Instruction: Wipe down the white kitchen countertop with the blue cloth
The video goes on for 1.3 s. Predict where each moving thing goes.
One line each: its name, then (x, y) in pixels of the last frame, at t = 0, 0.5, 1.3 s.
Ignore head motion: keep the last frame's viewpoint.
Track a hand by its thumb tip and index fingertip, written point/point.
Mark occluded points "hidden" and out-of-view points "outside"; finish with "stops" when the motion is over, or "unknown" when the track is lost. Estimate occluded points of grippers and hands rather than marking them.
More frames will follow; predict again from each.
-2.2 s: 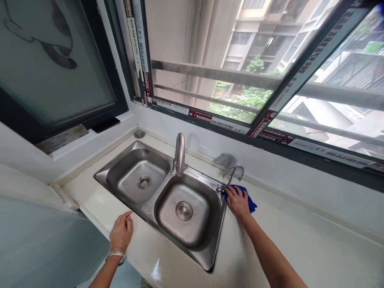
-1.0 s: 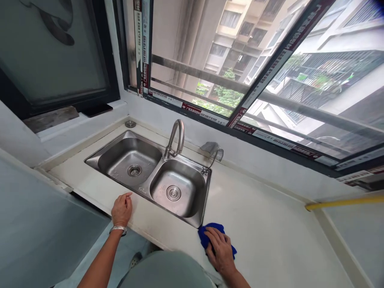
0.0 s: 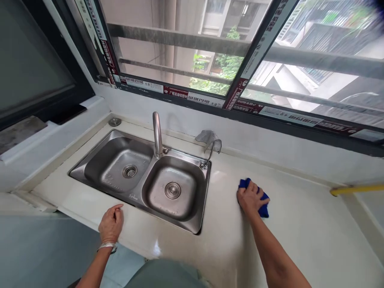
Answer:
blue cloth: (254, 197) (219, 197) outside
right hand: (245, 189)/(251, 181) (208, 197)/(207, 184) outside/(252, 276)

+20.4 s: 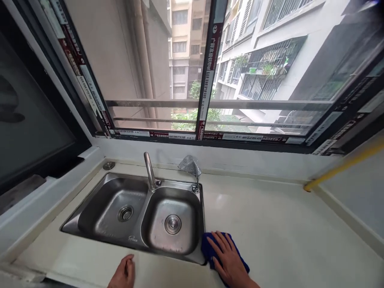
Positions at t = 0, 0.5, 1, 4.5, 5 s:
blue cloth: (223, 253) (285, 278) (268, 223) (222, 227) outside
right hand: (216, 257)/(208, 239) (283, 287)/(269, 263) (259, 217)/(263, 208) (211, 225)/(215, 211) outside

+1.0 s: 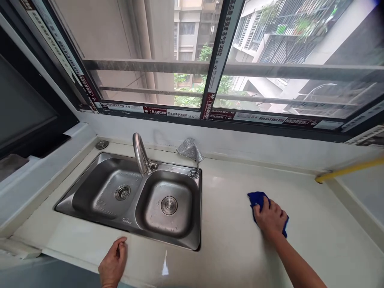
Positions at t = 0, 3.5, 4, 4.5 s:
blue cloth: (267, 213) (217, 215) outside outside
right hand: (258, 206)/(265, 197) (206, 213)/(212, 199) outside outside

